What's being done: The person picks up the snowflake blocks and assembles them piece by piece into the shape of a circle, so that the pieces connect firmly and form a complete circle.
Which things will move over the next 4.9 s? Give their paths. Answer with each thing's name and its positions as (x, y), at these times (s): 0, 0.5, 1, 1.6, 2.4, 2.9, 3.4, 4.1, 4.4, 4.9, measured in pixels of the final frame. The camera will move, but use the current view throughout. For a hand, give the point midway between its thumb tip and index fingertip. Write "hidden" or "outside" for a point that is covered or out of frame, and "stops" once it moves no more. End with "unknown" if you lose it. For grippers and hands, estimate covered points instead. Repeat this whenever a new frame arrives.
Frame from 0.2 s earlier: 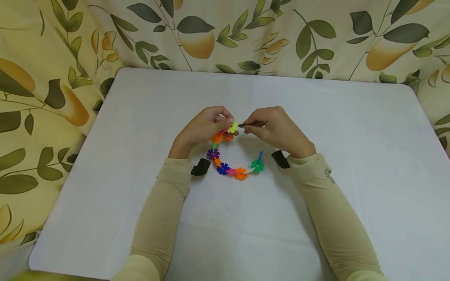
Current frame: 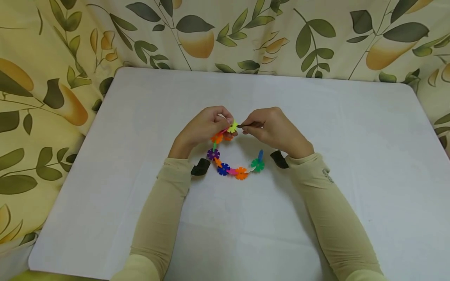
curved chain of colorful snowflake blocks: (224, 169) (222, 169) (223, 170) (220, 170) (207, 176) (208, 177) (228, 169) stops
dark brown snowflake block: (243, 126) (243, 126) (240, 126) (215, 127) (218, 133) (218, 134) (232, 124) (236, 124) (235, 125) (234, 121)
orange snowflake block: (228, 137) (228, 137) (228, 137) (228, 137) (231, 136) (240, 129) (250, 123) (248, 122) (246, 124) (243, 122)
left hand: (240, 123) (240, 122) (239, 123) (225, 127) (225, 134) (227, 136) (241, 126) (245, 126) stops
right hand: (251, 129) (248, 129) (246, 130) (256, 122) (241, 136) (250, 127) (258, 121) (257, 121) (255, 123) (253, 121)

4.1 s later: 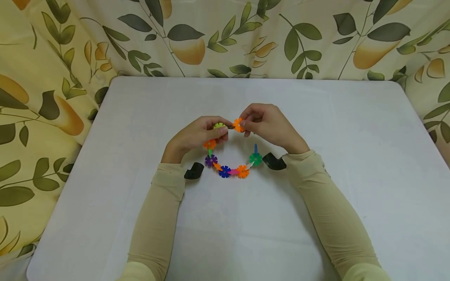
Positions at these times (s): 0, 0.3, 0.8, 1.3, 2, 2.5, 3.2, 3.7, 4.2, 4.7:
curved chain of colorful snowflake blocks: (224, 172) (225, 171) (225, 170) (226, 157) (235, 152) (240, 156) (241, 157) (242, 158) (240, 159) hidden
dark brown snowflake block: (229, 127) (229, 128) (227, 124) (213, 113) (214, 114) hidden hidden hidden hidden hidden
orange snowflake block: (239, 125) (238, 126) (235, 124) (222, 110) (219, 109) (222, 118) (225, 121) (226, 122) (226, 123) hidden
left hand: (238, 129) (238, 129) (238, 128) (226, 115) (225, 112) (229, 120) (233, 122) stops

